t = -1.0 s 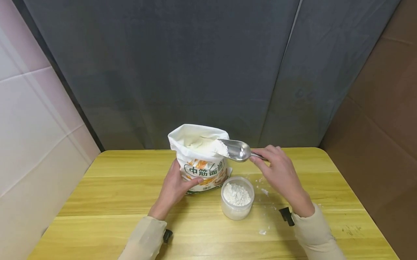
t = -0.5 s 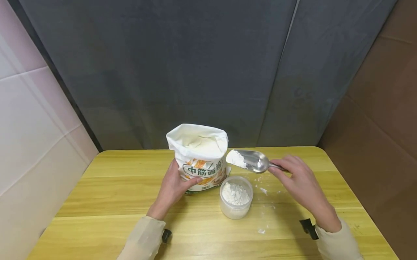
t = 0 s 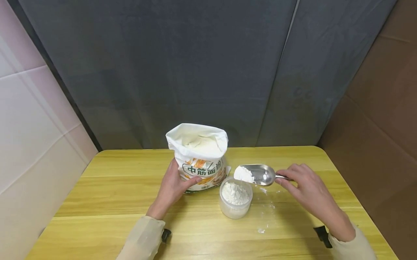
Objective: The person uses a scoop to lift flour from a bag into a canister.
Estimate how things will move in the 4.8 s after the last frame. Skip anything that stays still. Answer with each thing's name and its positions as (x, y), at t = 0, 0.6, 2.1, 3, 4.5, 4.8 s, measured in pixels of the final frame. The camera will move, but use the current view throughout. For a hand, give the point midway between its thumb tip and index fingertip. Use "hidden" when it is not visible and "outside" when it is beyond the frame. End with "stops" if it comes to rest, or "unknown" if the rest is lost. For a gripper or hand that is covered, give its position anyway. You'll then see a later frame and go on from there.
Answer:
metal scoop: (262, 175) (259, 185) (256, 185) (261, 180) (236, 145) hidden
right hand: (265, 178) (263, 185) (260, 183) (265, 180) (241, 150) unknown

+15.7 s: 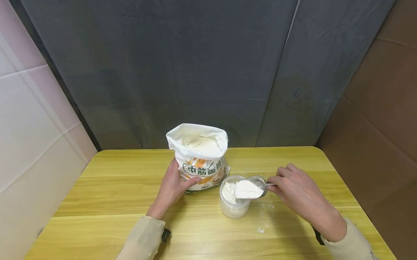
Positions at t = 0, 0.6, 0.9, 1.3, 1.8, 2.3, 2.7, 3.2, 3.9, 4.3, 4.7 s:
metal scoop: (256, 187) (257, 186) (258, 186) (258, 186) (255, 183) (253, 181) (258, 181) (263, 174) (249, 150) (234, 144) (225, 143)
right hand: (259, 187) (260, 186) (261, 186) (262, 185) (259, 182) (257, 181) (262, 179) (268, 177) (254, 157) (240, 148) (230, 143)

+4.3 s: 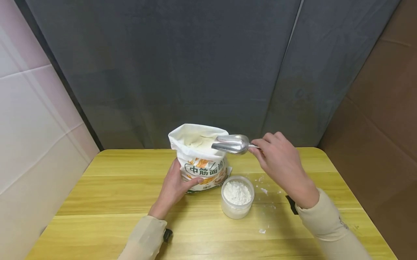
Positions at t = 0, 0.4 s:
metal scoop: (237, 144) (227, 143)
right hand: (242, 149) (232, 144)

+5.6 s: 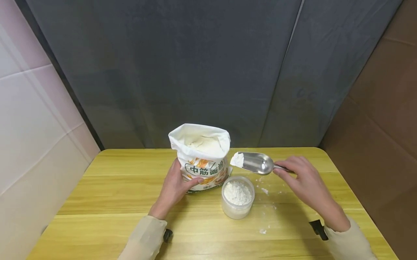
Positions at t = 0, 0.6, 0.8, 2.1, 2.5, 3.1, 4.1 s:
metal scoop: (259, 163) (260, 180) (260, 182) (263, 185) (277, 181) (282, 193) (276, 197)
right hand: (264, 169) (262, 180) (262, 181) (267, 183) (281, 185) (284, 196) (277, 208)

